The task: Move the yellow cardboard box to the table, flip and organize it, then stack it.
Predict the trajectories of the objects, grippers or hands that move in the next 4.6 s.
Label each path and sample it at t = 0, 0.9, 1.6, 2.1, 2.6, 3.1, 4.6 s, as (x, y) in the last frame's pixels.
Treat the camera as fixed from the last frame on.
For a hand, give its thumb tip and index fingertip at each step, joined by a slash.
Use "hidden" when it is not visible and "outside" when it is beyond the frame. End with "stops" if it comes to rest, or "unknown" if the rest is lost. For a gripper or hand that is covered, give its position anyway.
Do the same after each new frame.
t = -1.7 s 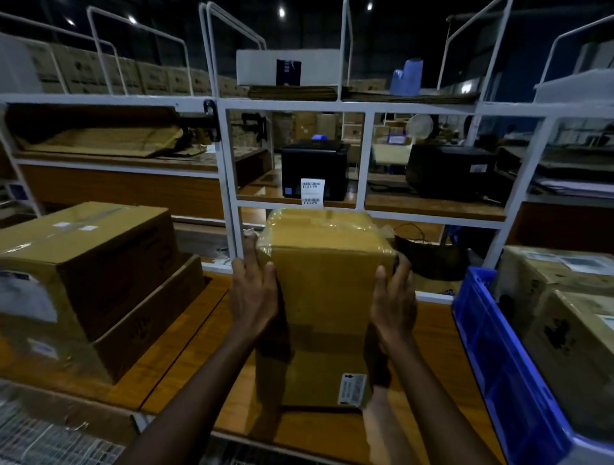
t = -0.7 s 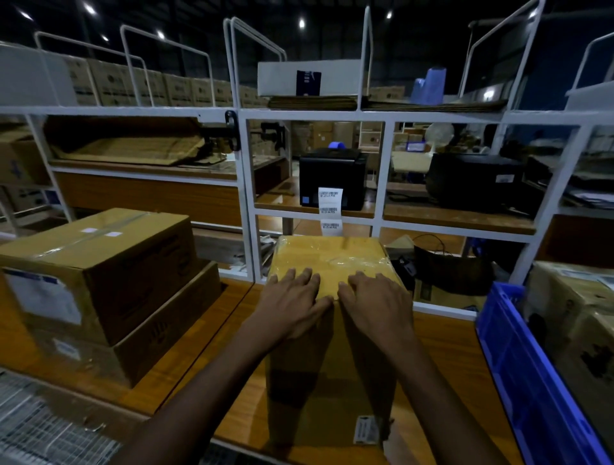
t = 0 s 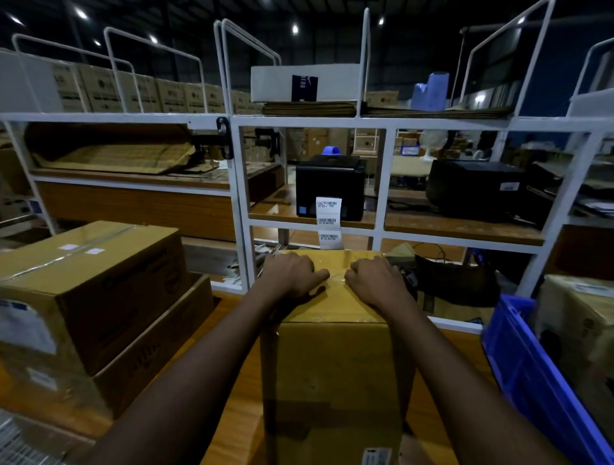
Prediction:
yellow taped cardboard box: (336, 355) (344, 347) (320, 407) (319, 400) (321, 395) (322, 391) (315, 385)
left hand: (325, 269)/(305, 278) (309, 303)/(283, 259) (292, 393)/(278, 357) (309, 398)/(292, 354) (321, 329)/(310, 305) (316, 324)/(307, 301) (307, 347)/(288, 296)
right hand: (347, 271)/(355, 271) (396, 308)/(430, 272) (337, 390)/(352, 356) (317, 393)/(339, 356) (323, 329)/(341, 309) (322, 326)/(339, 305) (323, 344)/(338, 300)

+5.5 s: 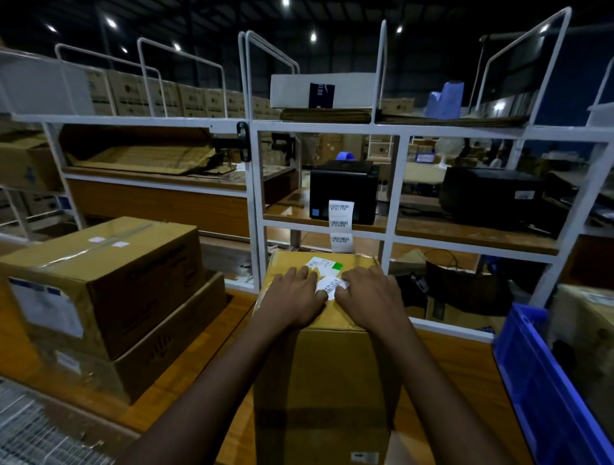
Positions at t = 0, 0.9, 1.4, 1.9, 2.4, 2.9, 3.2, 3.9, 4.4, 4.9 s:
yellow taped cardboard box: (326, 357) (327, 363) (400, 401) (398, 414) (393, 413) (394, 410) (392, 412) (379, 384) (376, 369) (369, 408)
left hand: (321, 291)/(310, 279) (310, 286)/(299, 270) (309, 333)/(297, 314) (361, 367)/(345, 340) (396, 377)/(383, 344) (385, 376)/(361, 340) (378, 385)/(361, 362) (315, 395)/(281, 363) (297, 343)/(276, 318) (287, 377)/(269, 367)
right hand: (338, 284)/(345, 276) (387, 285)/(373, 279) (281, 314)/(289, 296) (361, 356)/(377, 337) (396, 370)/(417, 346) (394, 375)/(397, 340) (442, 362)/(446, 346) (434, 426)/(507, 400) (485, 379)/(487, 371) (456, 418)/(486, 413)

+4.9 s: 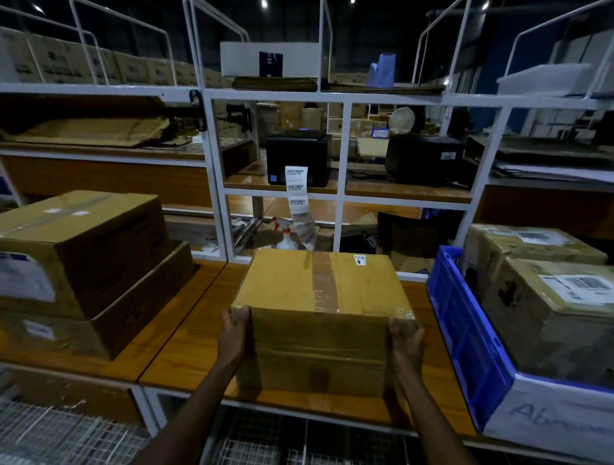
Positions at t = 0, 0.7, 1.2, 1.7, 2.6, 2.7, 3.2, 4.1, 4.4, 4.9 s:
yellow taped cardboard box: (321, 319) (319, 343) (320, 340) (318, 338) (270, 307) (259, 306) (196, 305) (168, 294) stops
left hand: (253, 299)/(239, 302) (307, 304)/(292, 277) (312, 306)/(301, 280) (318, 312)/(312, 286) (251, 301)/(237, 280) (251, 320)/(239, 289) (176, 330)/(168, 298) (52, 453)/(27, 412) outside unknown
right hand: (383, 313)/(409, 316) (317, 303)/(337, 281) (318, 304)/(344, 281) (333, 313)/(366, 292) (282, 342)/(294, 292) (274, 340)/(284, 292) (199, 329)/(216, 285) (103, 426)/(128, 370) outside outside

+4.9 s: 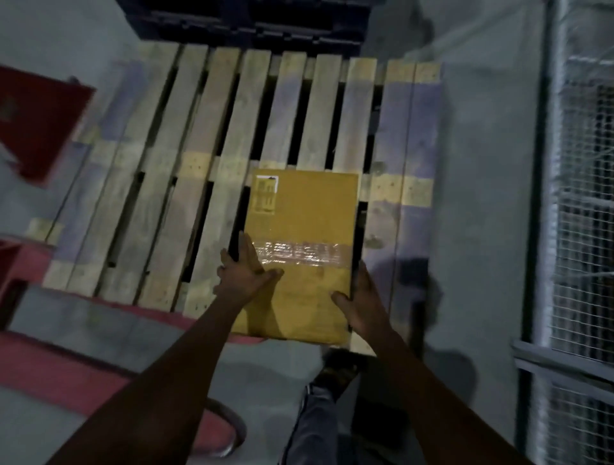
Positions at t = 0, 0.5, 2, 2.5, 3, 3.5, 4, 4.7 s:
yellow taped cardboard box: (299, 255) (323, 253) hidden hidden hidden hidden hidden hidden
left hand: (281, 270)/(237, 232) (318, 270)/(276, 219) unknown
right hand: (326, 289)/(355, 259) (332, 283)/(386, 252) unknown

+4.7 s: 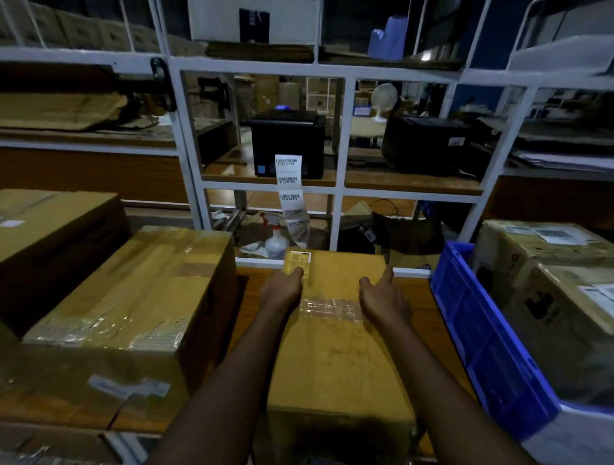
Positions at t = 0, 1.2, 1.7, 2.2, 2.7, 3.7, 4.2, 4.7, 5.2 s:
yellow taped cardboard box: (336, 355) (313, 332) (321, 331) (323, 325) (326, 327) (317, 332) (317, 328) (326, 366) (330, 356)
left hand: (300, 268)/(287, 277) (308, 276)/(301, 249) (312, 247)/(298, 253) (316, 239)/(310, 236) (294, 241)/(285, 223) (316, 316)/(304, 294) (320, 314)/(308, 286) (326, 337)/(314, 304) (323, 295)/(313, 273)
right hand: (366, 277)/(392, 265) (337, 278)/(354, 255) (343, 251)/(353, 247) (345, 246)/(363, 227) (370, 242)/(399, 222) (325, 313)/(342, 289) (323, 313)/(340, 288) (331, 326)/(348, 303) (330, 294)/(345, 274)

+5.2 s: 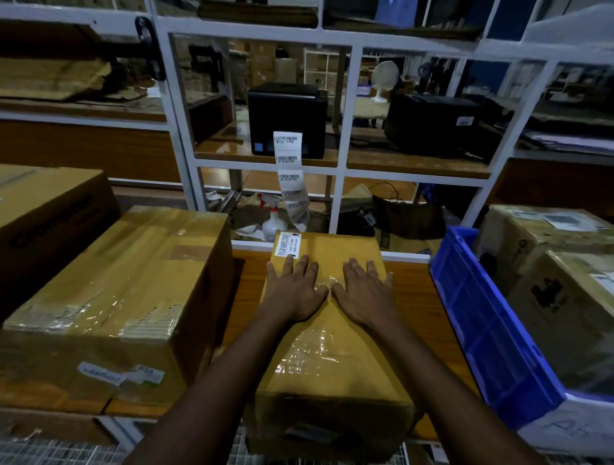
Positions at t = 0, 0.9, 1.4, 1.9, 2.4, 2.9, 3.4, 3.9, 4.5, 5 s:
yellow taped cardboard box: (331, 343) (338, 322) (343, 339) (349, 326) (346, 324) (358, 330) (371, 316) (391, 349) (381, 343) (381, 342)
left hand: (324, 281)/(314, 258) (267, 256)/(239, 224) (326, 279)/(311, 246) (342, 280)/(325, 256) (342, 244)/(323, 238) (344, 247)/(323, 222) (321, 240)/(312, 234) (311, 315)/(286, 286) (392, 315)/(372, 280) (378, 308)/(346, 275)
right hand: (332, 280)/(347, 259) (432, 251)/(440, 242) (374, 277)/(381, 250) (362, 276)/(371, 248) (350, 248)/(362, 226) (393, 229)/(381, 212) (418, 204)/(383, 207) (326, 308)/(341, 280) (397, 307)/(425, 285) (393, 308)/(399, 275)

